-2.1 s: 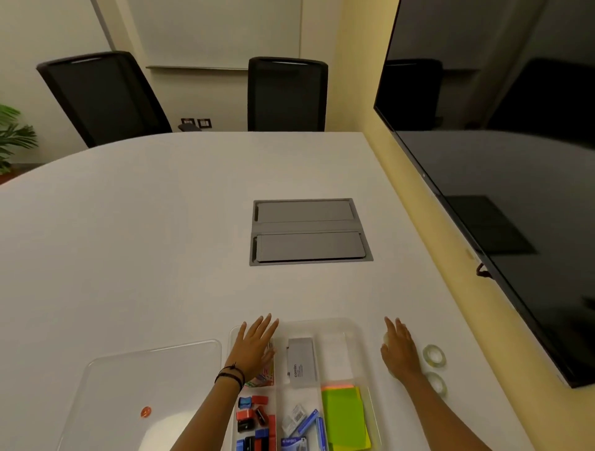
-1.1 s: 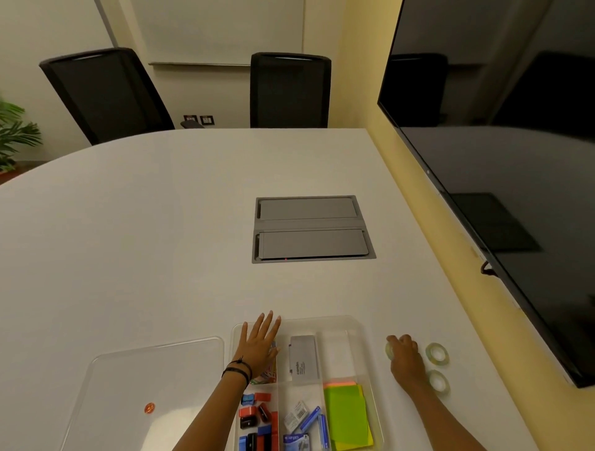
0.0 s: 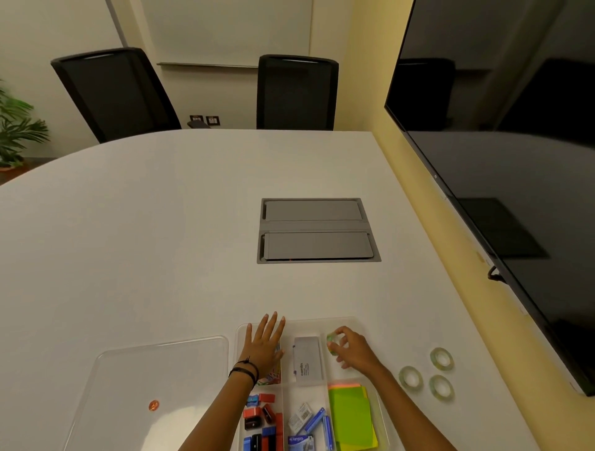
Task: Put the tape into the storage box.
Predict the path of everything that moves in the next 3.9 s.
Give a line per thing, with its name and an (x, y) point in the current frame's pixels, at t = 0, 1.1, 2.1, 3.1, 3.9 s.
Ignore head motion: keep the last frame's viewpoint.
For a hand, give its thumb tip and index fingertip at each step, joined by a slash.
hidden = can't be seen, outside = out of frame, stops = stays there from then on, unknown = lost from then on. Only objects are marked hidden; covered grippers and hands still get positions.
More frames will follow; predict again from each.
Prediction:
clear tape roll: (410, 378) hidden (374, 323) (345, 345) (345, 345)
clear tape roll: (442, 388) (442, 388) (442, 388) (442, 388) (420, 386)
left hand: (282, 368)/(281, 327) (285, 344)/(279, 318) stops
right hand: (327, 343)/(332, 335) (400, 359)/(396, 344) (372, 323)/(371, 316) (371, 337)/(360, 330) (420, 394)/(426, 375)

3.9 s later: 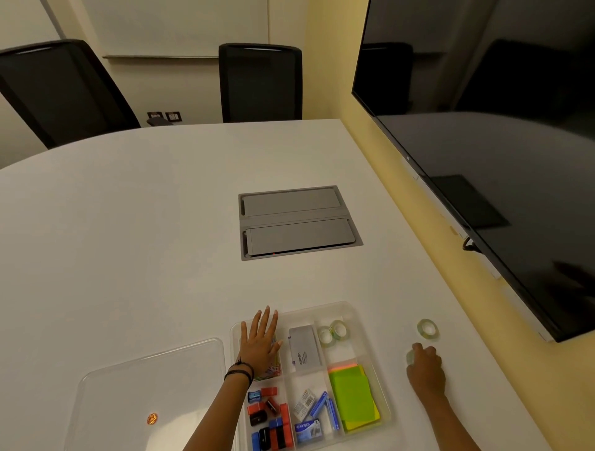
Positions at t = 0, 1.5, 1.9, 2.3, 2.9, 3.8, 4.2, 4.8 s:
clear tape roll: (412, 357) (333, 349) stops
clear tape roll: (428, 328) (428, 328) (428, 328) (425, 327) (402, 337) (341, 321) (337, 341) (338, 345)
right hand: (413, 364)/(415, 346) (327, 353)/(330, 339) (385, 317)/(375, 310) (421, 342)/(427, 320) (401, 351)/(393, 329) (334, 326)/(340, 316) (329, 348)/(334, 331) (336, 351)/(339, 336)

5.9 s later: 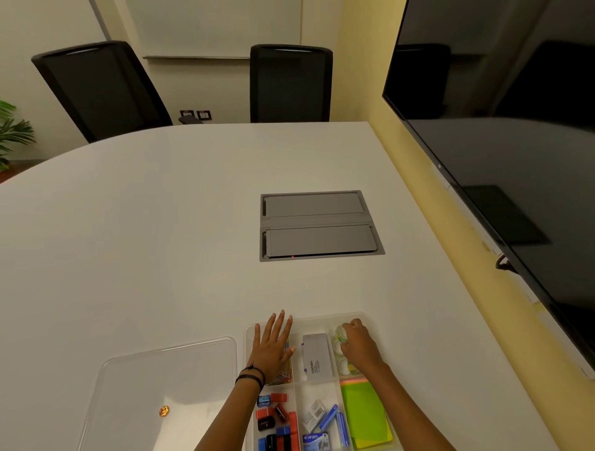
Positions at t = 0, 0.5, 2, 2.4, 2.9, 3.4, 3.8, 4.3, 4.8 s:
right hand: (345, 339)/(342, 326) (329, 348)/(335, 322) (329, 346)/(341, 332) (335, 345)/(344, 339) (337, 348)/(343, 329) (340, 342)/(333, 324) (343, 340)/(335, 322) (344, 340)/(335, 331) (337, 342)/(333, 322)

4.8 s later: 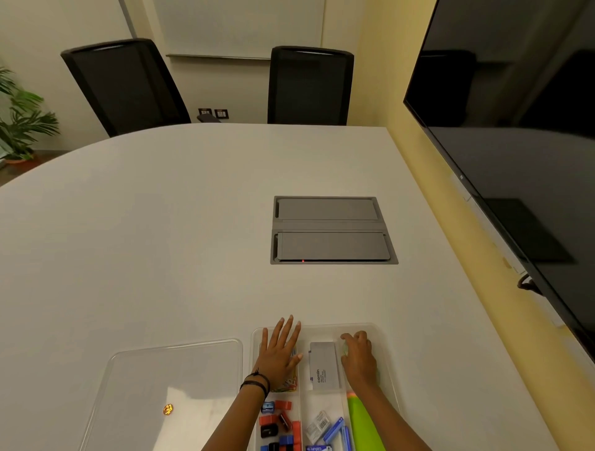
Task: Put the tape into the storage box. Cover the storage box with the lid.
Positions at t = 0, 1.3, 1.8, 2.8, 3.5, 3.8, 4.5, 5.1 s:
left hand: (299, 341)/(292, 312) (299, 341)/(291, 311) (301, 337)/(289, 305) (299, 336)/(291, 307) (302, 363)/(299, 314) (301, 338)/(297, 310) (150, 409)/(152, 390) outside
right hand: (348, 354)/(345, 333) (380, 362)/(369, 355) (372, 360)/(368, 365) (365, 365)/(362, 366) (356, 360)/(359, 343) (333, 374)/(333, 351) (255, 438)/(245, 416) outside

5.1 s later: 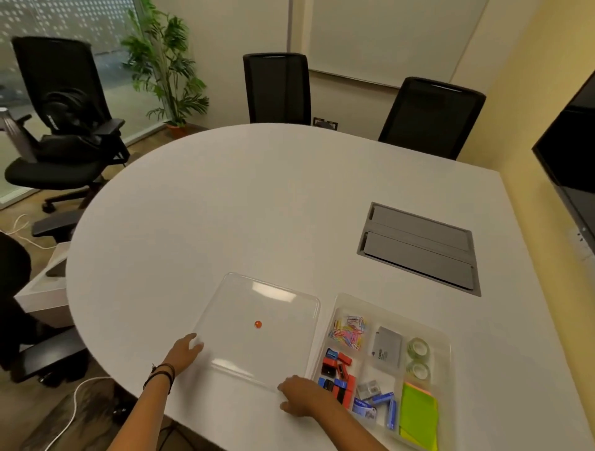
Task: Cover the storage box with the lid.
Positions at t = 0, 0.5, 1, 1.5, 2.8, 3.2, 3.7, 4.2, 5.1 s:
clear plastic lid with red sticker: (258, 328) (258, 328) (256, 330) (253, 310) (382, 309) (384, 348) (382, 358) (380, 361) (381, 363)
left hand: (201, 345)/(194, 336) (195, 339)/(184, 337) (184, 345)/(187, 348) (188, 299)/(192, 303) (307, 313)/(316, 303) (315, 353)/(316, 340) (316, 360)/(316, 347) (316, 366)/(317, 351) (314, 386)/(315, 363)
right hand: (286, 400)/(289, 387) (287, 414)/(277, 384) (280, 410)/(272, 381) (292, 344)/(288, 334) (461, 353)/(462, 338) (455, 393)/(456, 381) (453, 407)/(456, 389) (451, 413)/(450, 408) (450, 419)/(452, 442)

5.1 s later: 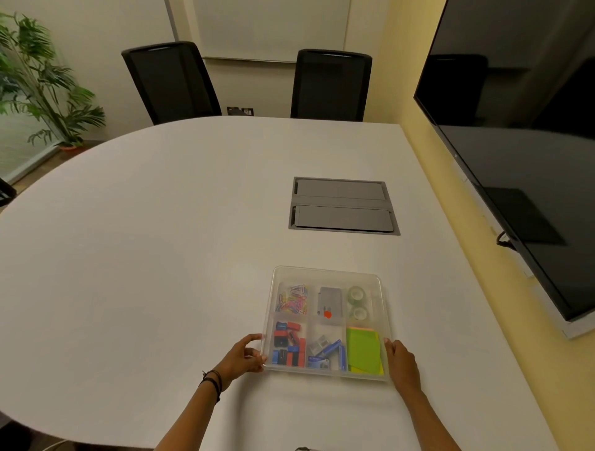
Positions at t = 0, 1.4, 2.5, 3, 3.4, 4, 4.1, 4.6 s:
left hand: (266, 359)/(264, 339) (309, 378)/(289, 307) (273, 305)/(270, 295) (274, 296)/(269, 289) (274, 296)/(270, 291) (276, 272)/(280, 277) stops
right hand: (388, 342)/(392, 360) (390, 349)/(393, 344) (378, 322)/(384, 308) (384, 305)/(384, 314) (383, 305)/(384, 313) (382, 287)/(383, 297) stops

